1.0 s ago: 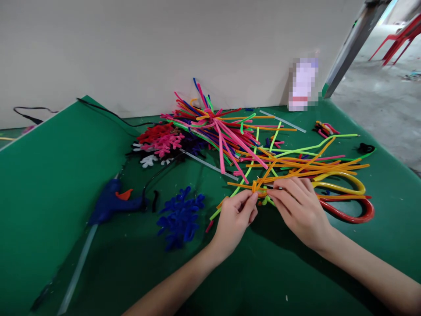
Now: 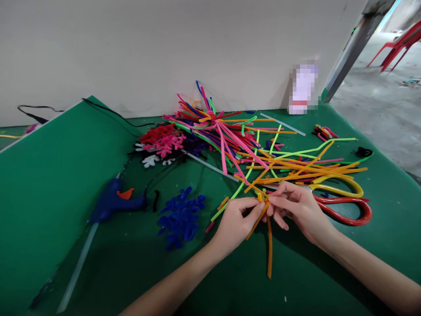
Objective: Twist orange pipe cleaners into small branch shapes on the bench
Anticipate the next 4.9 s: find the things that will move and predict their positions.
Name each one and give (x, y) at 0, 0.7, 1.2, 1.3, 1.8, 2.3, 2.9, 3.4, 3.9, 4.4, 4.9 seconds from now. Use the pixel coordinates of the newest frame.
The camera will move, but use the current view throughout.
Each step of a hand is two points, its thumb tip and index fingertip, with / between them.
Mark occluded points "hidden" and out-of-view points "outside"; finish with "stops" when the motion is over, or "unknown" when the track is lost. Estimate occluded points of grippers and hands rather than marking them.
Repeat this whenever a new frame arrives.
orange pipe cleaner branch: (264, 200) (261, 196) (262, 196) (263, 197) (258, 194) (250, 189) (252, 189) (252, 191) (256, 193) (253, 195) (256, 194)
left hand: (267, 203)/(266, 222) (262, 198)/(263, 214) (264, 203)/(264, 218) (265, 204)/(266, 219) (262, 200)/(262, 214) (250, 191)/(259, 194) (259, 195)/(252, 198) (253, 189)/(256, 201) (257, 195)/(258, 212) (256, 193)/(257, 208) (256, 196)/(259, 195)
right hand: (271, 197)/(280, 202) (269, 198)/(260, 194) (266, 199)/(270, 207) (266, 198)/(272, 206) (265, 192)/(267, 193) (258, 204)/(261, 200) (262, 205)/(260, 205) (263, 202)/(252, 191) (266, 194)/(263, 194) (263, 206)/(252, 203) (268, 195)/(263, 190)

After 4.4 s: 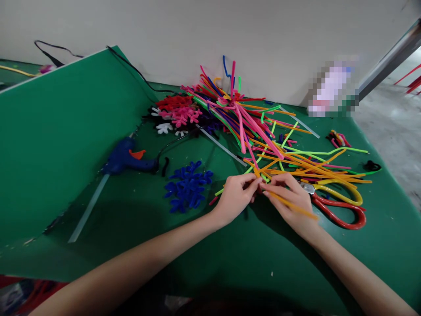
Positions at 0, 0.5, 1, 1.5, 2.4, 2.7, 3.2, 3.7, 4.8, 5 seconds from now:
left hand: (264, 180)/(262, 193) (264, 182)/(266, 182) (269, 183)/(271, 188) (269, 185)/(272, 187) (269, 189)/(269, 193) (266, 185)/(262, 173) (262, 175)/(263, 176) (263, 182)/(262, 188) (265, 188)/(265, 199) (264, 187)/(266, 197)
right hand: (268, 192)/(259, 187) (275, 183)/(270, 179) (274, 181)/(267, 181) (277, 185)/(268, 183) (274, 185)/(271, 185) (271, 187)/(269, 184) (269, 194)/(261, 181) (274, 185)/(268, 179) (280, 182)/(273, 178) (280, 181)/(274, 178)

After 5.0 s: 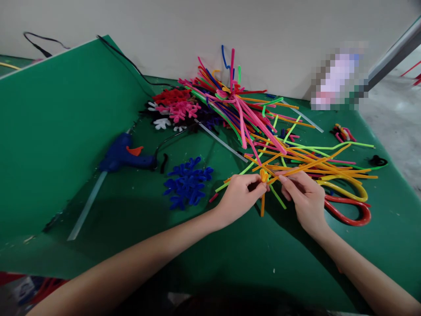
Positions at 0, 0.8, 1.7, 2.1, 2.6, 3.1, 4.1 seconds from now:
left hand: (266, 183)/(267, 194) (270, 176)/(266, 185) (264, 171)/(260, 181) (269, 176)/(262, 184) (272, 177)/(268, 187) (275, 187)/(272, 193) (272, 185)/(265, 188)
right hand: (282, 177)/(276, 175) (283, 177)/(277, 172) (279, 184)/(269, 181) (270, 191)/(266, 192) (276, 183)/(275, 187) (276, 182)/(277, 183) (269, 193)/(271, 203)

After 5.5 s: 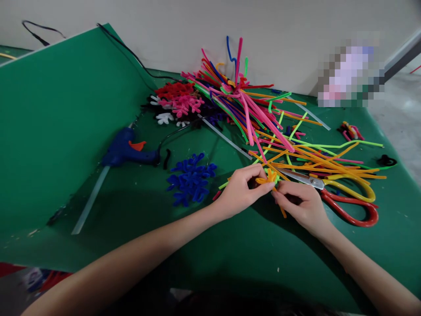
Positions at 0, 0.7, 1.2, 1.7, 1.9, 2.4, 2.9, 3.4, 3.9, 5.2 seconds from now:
orange pipe cleaner branch: (270, 179) (268, 177) (269, 179) (271, 182) (276, 186) (277, 171) (270, 173) (267, 171) (265, 173) (270, 176)
left hand: (274, 183)/(262, 189) (275, 179)/(274, 185) (270, 173)/(263, 188) (272, 178)/(267, 192) (274, 185)/(265, 199) (273, 174)/(269, 189) (280, 182)/(273, 182) (278, 179)/(273, 182) (273, 179)/(267, 186) (279, 185)/(263, 197)
right hand: (273, 192)/(282, 210) (271, 194)/(272, 202) (278, 190)/(276, 197) (279, 183)/(280, 197) (281, 184)/(283, 197) (289, 176)/(285, 190) (274, 193)/(272, 200) (273, 200)/(274, 195) (285, 181)/(279, 178) (278, 192)/(273, 187)

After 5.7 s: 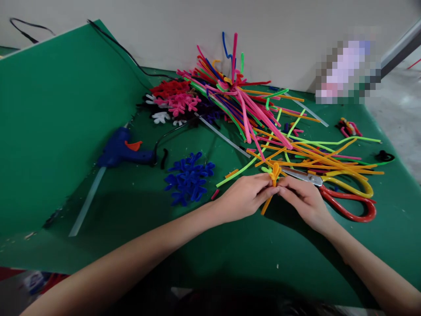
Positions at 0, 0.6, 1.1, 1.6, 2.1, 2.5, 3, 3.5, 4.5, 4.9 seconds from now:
orange pipe cleaner branch: (275, 175) (277, 185) (279, 180) (269, 172) (270, 167) (262, 170) (267, 173) (270, 172) (272, 175) (275, 177)
left hand: (279, 189)/(268, 200) (280, 195)/(265, 206) (280, 189)/(269, 198) (278, 182)/(272, 181) (275, 180)/(271, 184) (273, 181)/(268, 186) (274, 187)/(269, 197) (275, 187)/(267, 200) (279, 192)/(269, 202) (275, 193)/(268, 203)
right hand: (279, 190)/(277, 198) (279, 185)/(277, 184) (283, 177)/(281, 172) (272, 188)/(273, 192) (270, 189)/(271, 197) (279, 182)/(276, 178) (282, 184)/(276, 182) (277, 183)/(279, 188) (281, 194)/(270, 194) (276, 188)/(278, 196)

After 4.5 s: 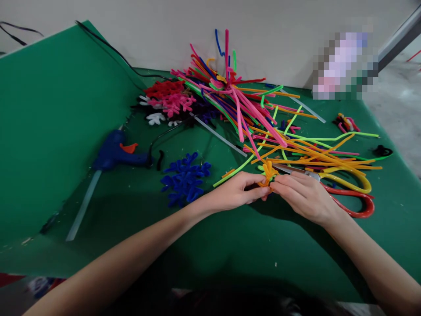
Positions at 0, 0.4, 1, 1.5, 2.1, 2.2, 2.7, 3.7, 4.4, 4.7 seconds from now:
orange pipe cleaner branch: (268, 173) (271, 176) (275, 186) (275, 182) (279, 180) (280, 181) (277, 192) (273, 178) stops
left hand: (275, 191)/(265, 201) (271, 191)/(265, 202) (278, 199)/(270, 201) (272, 188)/(266, 203) (271, 181)/(259, 198) (272, 184)/(260, 200) (275, 184)/(262, 198) (269, 183)/(266, 196) (269, 179)/(266, 185) (267, 180)/(263, 192)
right hand: (278, 192)/(267, 192) (272, 187)/(275, 195) (278, 180)/(280, 182) (277, 181)/(279, 182) (270, 188)/(268, 179) (270, 191)/(267, 181) (279, 192)/(266, 192) (279, 178)/(271, 173) (278, 175)/(264, 169) (274, 175)/(264, 175)

